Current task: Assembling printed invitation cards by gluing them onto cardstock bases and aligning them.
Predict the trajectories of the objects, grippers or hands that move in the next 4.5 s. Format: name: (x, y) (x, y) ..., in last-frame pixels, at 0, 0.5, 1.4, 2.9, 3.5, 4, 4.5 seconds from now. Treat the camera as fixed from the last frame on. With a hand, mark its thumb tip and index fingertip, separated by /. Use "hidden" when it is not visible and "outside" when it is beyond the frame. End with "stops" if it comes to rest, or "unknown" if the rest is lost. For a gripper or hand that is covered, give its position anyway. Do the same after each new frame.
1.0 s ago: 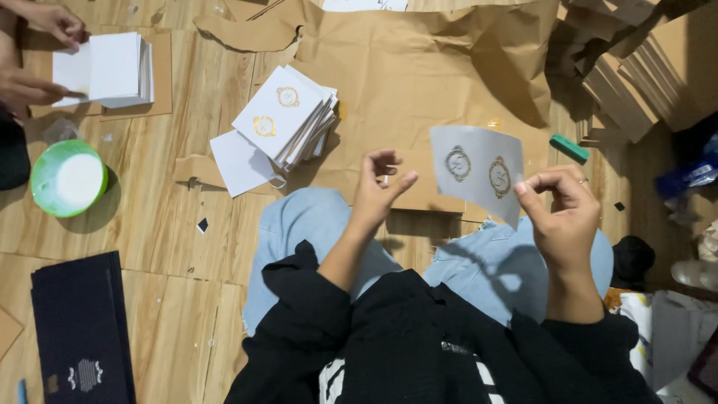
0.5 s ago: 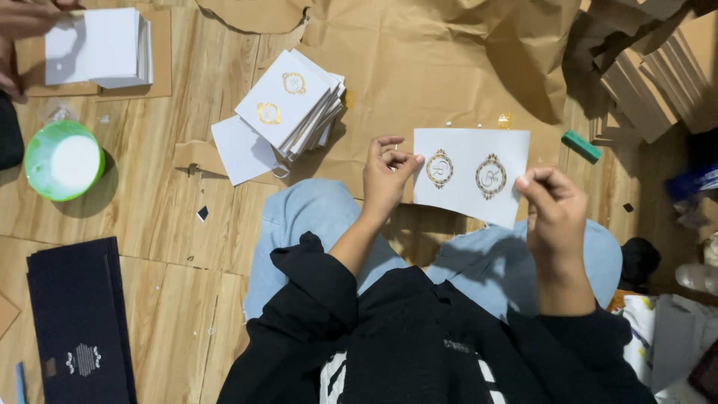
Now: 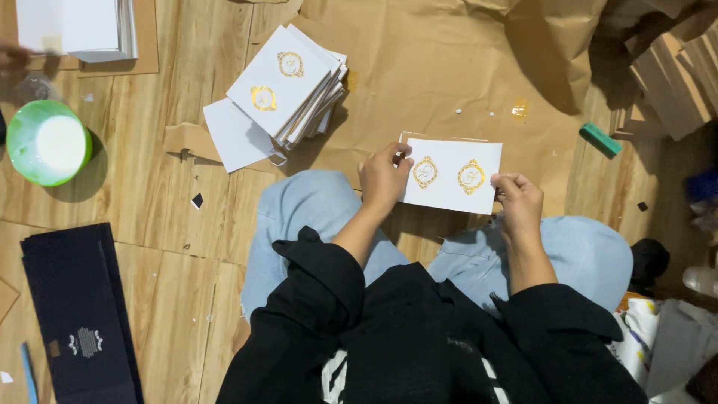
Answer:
brown cardstock rectangle: hidden hidden hidden hidden hidden (463, 157) (445, 168)
left hand: (408, 161)/(408, 153) (404, 156)/(405, 146) (403, 155)/(402, 145) (428, 159)/(407, 124) (359, 137)/(352, 121) (400, 147)/(406, 144) (405, 187)/(393, 183)
right hand: (494, 178)/(497, 178) (488, 172)/(490, 171) (481, 176)/(485, 177) (703, 85)/(704, 94) outside (504, 179)/(516, 179) (477, 193)/(490, 191)

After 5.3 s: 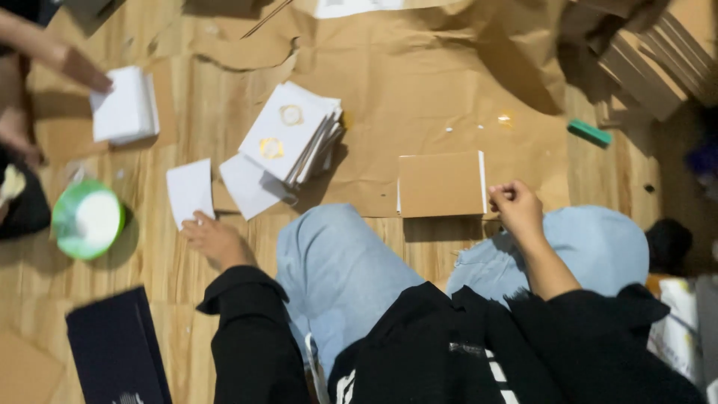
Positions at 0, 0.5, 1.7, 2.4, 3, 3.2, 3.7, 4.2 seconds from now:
white card with two gold emblems: (191, 193) (188, 190) (487, 180) (456, 194) (443, 181) stops
left hand: (217, 228)/(194, 215) (204, 223)/(188, 210) (419, 176)/(364, 126) (408, 184)/(405, 177) (401, 177)/(403, 166) (401, 176)/(402, 165) (401, 175)/(402, 164) (403, 178)/(394, 165)
right hand: (493, 189)/(497, 192) (491, 190)/(493, 195) (517, 163)/(520, 161) (496, 187)/(500, 190) (485, 181)/(488, 183) (484, 180)/(487, 181) (482, 181)/(487, 184) (481, 180)/(495, 186)

